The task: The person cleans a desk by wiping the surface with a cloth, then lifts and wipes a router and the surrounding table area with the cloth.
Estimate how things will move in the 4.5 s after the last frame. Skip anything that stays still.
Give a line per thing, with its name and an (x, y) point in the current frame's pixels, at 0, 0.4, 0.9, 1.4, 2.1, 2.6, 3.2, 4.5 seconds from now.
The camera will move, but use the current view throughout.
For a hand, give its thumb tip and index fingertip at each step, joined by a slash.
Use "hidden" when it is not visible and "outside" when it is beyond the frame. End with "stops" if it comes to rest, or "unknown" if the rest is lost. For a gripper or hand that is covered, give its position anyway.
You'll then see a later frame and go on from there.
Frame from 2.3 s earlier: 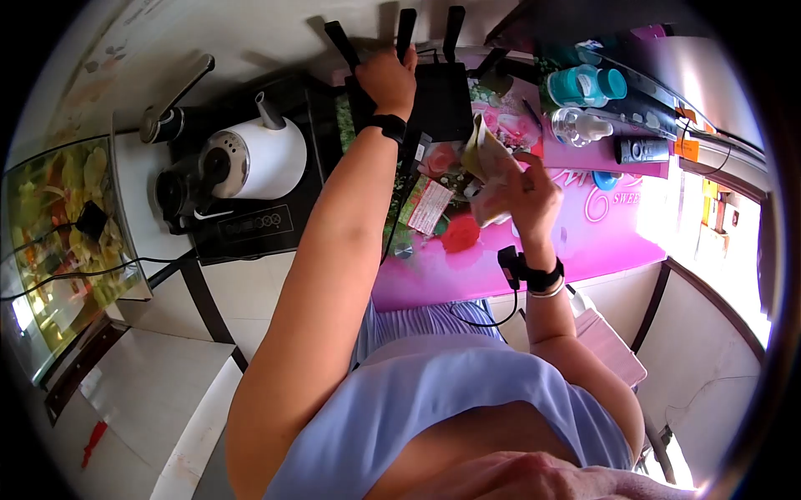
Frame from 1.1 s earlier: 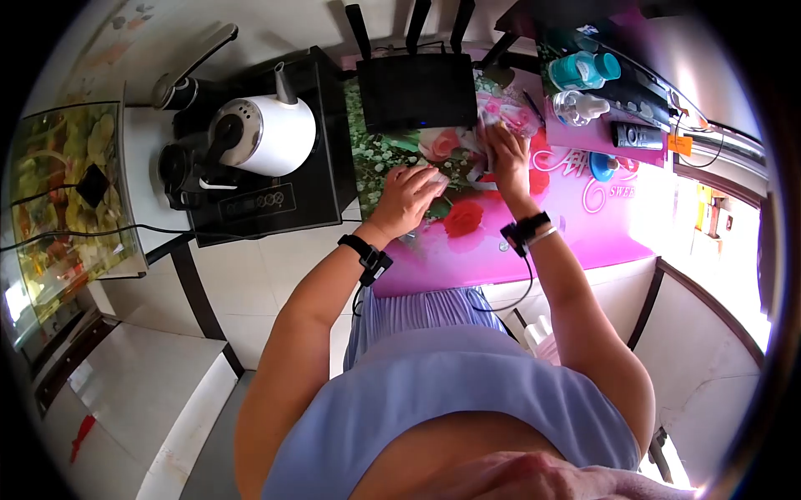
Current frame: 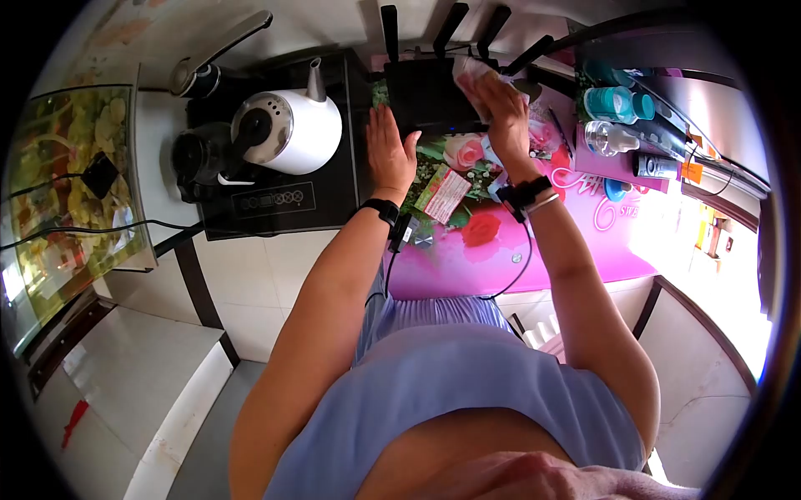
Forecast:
black router with antennas: (434, 95) (434, 95) (434, 95) (434, 95) (456, 97) (458, 97) (452, 96) (444, 98)
patterned cleaning cloth: (476, 82) (420, 114) (535, 158) (542, 172) (542, 172) (541, 167) (536, 117) hidden
small red and white printed packet: (442, 194) (442, 194) (442, 194) (456, 153) (458, 146) (457, 139) hidden hidden
left hand: (419, 131)/(388, 106) (430, 140)/(394, 111) (428, 133)/(398, 115) (411, 117)/(394, 115) (424, 119)/(414, 114) (427, 118)/(416, 111) (409, 117)/(403, 105) (396, 116)/(394, 104)
right hand: (479, 109)/(463, 85) (438, 143)/(411, 125) (528, 184)/(523, 159) (448, 180)/(465, 146) (459, 177)/(466, 148) (520, 187)/(526, 159) (505, 108)/(503, 76) (454, 147)/(448, 128)

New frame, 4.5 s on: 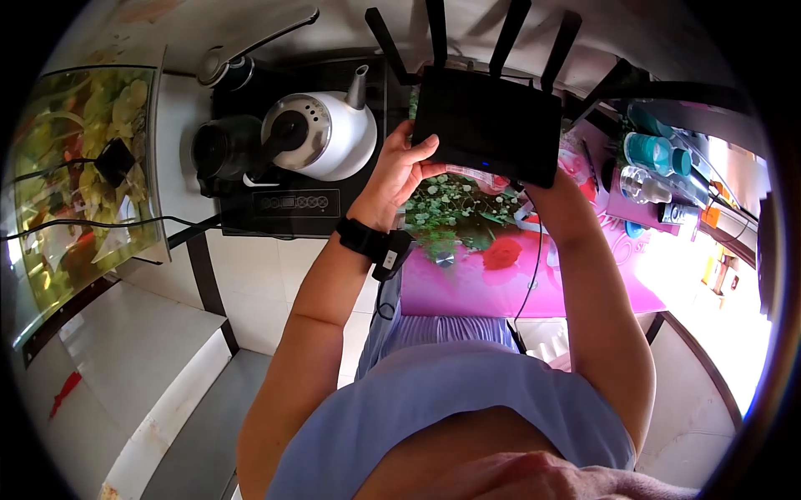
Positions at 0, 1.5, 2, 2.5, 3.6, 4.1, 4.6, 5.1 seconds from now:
patterned cleaning cloth: hidden (453, 303) (533, 317) (546, 327) (410, 250) (543, 313) (535, 310) (393, 345)
small red and white printed packet: hidden (482, 160) (473, 163) (464, 165) stops
left hand: (437, 136)/(435, 121) (453, 134)/(446, 123) (451, 123)/(438, 114) (450, 132)/(430, 106) (388, 272)/(387, 256) (402, 329)/(404, 318) (390, 375)/(388, 366) (364, 346)/(363, 328)
right hand: (487, 170)/(483, 150) (453, 331)/(433, 328) (522, 338)/(518, 336) (556, 330)/(557, 312) (404, 281)/(393, 262) (543, 326)/(539, 321) (532, 317)/(527, 307) (400, 335)/(392, 331)

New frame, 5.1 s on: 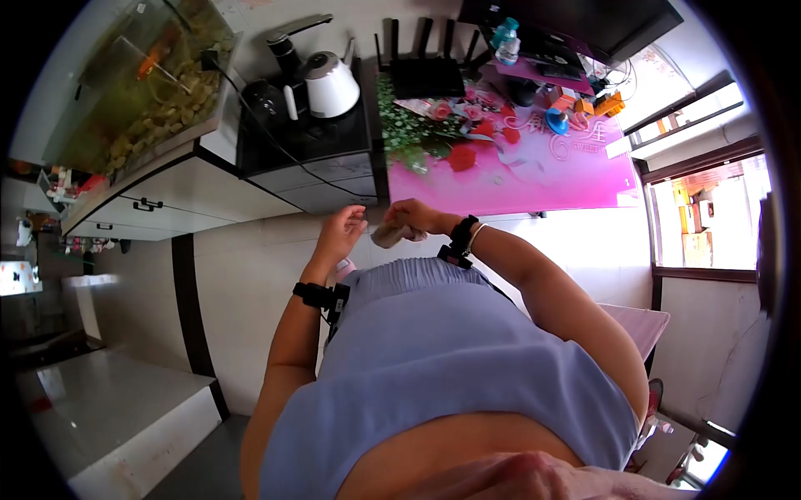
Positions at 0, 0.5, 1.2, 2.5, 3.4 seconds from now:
patterned cleaning cloth: (393, 232) (334, 193) (397, 91) (481, 27) (463, 11)
left hand: (365, 224)/(362, 207) (324, 175)/(326, 171) (380, 53)/(375, 72) (478, 32)/(487, 30) (463, 18)/(465, 5)
right hand: (398, 225)/(389, 225) (334, 183)/(335, 188) (420, 98)/(418, 98) (475, 119)/(472, 117) (469, 80)/(463, 84)

